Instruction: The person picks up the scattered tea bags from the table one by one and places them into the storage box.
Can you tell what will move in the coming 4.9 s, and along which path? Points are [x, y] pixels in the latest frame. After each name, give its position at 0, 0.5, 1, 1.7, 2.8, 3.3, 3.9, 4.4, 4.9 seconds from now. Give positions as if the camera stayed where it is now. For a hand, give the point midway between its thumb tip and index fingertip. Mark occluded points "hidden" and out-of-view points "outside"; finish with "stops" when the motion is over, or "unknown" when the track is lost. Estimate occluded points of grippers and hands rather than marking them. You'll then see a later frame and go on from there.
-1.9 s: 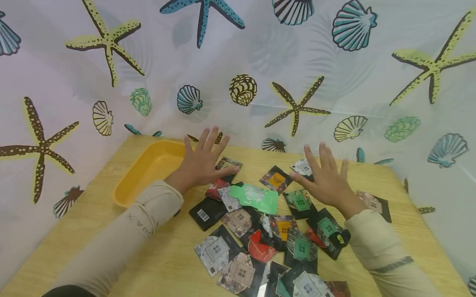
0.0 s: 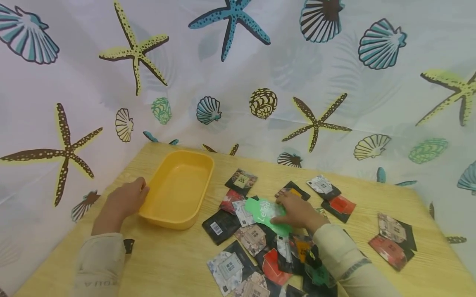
bright green packet: [267, 214] [262, 206] [209, 178] [174, 200] stops
white and black tea bag: [244, 213] [244, 213] [244, 213] [244, 213] [244, 209] [246, 211] [248, 203] [229, 185] [194, 192]
left hand: [153, 189] [159, 181] [158, 182] [154, 188] stops
right hand: [273, 209] [269, 197] [221, 174] [204, 185] [249, 202] [246, 203] [252, 195] [236, 178] [202, 183]

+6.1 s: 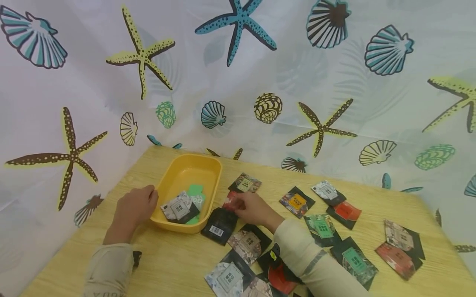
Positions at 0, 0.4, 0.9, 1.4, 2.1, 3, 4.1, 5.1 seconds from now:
black tea bag with barcode: [219, 226] [218, 226] [224, 227] [231, 218] [219, 178] [186, 193] stops
right hand: [234, 204] [224, 211] [228, 214] [240, 203] [232, 173] [207, 181] [247, 194] [249, 198]

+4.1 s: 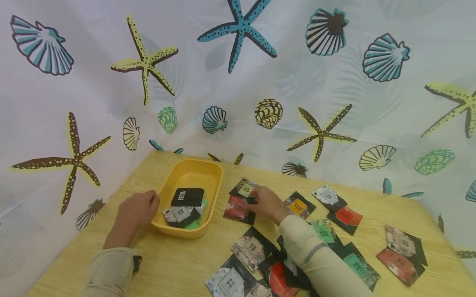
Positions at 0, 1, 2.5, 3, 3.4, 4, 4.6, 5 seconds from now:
red and black tea bag: [239, 210] [240, 212] [197, 184] stops
tea bag with pale yellow label: [245, 189] [245, 189] [245, 189] [239, 189] [242, 188] [243, 186] [241, 183] [223, 176]
right hand: [248, 198] [250, 202] [222, 176] [244, 177] [253, 185] [251, 186] [248, 181] [232, 176]

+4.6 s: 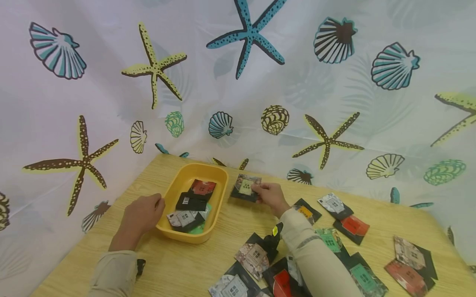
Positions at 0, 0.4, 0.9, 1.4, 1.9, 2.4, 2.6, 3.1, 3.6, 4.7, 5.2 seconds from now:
tea bag with pale yellow label: [246, 188] [229, 181] [200, 204] [195, 216] stops
pale blue-white and black tea bag: [233, 284] [233, 284] [233, 284] [233, 284] [233, 284] [228, 286] [227, 286] [223, 277] [215, 200] [205, 196] [205, 196]
right hand: [253, 186] [237, 181] [212, 202] [220, 198] [226, 232] [228, 275] [230, 280] [228, 258] [226, 198] [243, 199] [260, 245]

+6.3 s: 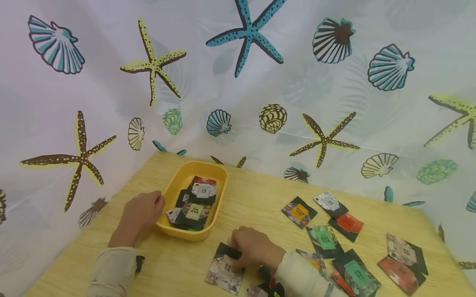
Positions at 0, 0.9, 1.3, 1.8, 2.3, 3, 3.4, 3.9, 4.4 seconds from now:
pinkish beige and black tea bag: [226, 268] [220, 275] [211, 264] [205, 196] [202, 184] stops
pinkish beige and black tea bag: [257, 292] [257, 292] [257, 292] [257, 292] [257, 292] [257, 292] [248, 290] [238, 287] [233, 288]
right hand: [234, 254] [229, 259] [225, 244] [219, 197] [219, 193] [235, 265] [231, 288] [236, 282] [236, 285]

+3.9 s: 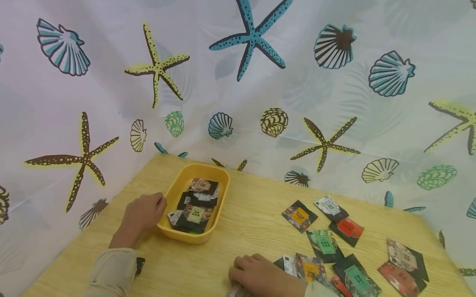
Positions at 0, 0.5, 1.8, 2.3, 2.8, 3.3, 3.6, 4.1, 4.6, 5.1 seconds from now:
pinkish beige and black tea bag: [238, 290] [233, 291] [218, 233] [199, 204] stops
grey-white and black tea bag: [290, 266] [290, 266] [290, 266] [290, 266] [290, 266] [290, 266] [290, 266] [294, 266] [296, 277] [243, 228]
right hand: [236, 285] [236, 288] [230, 223] [214, 201] [230, 214] [270, 242] [284, 254] [294, 265] [282, 257] [256, 218]

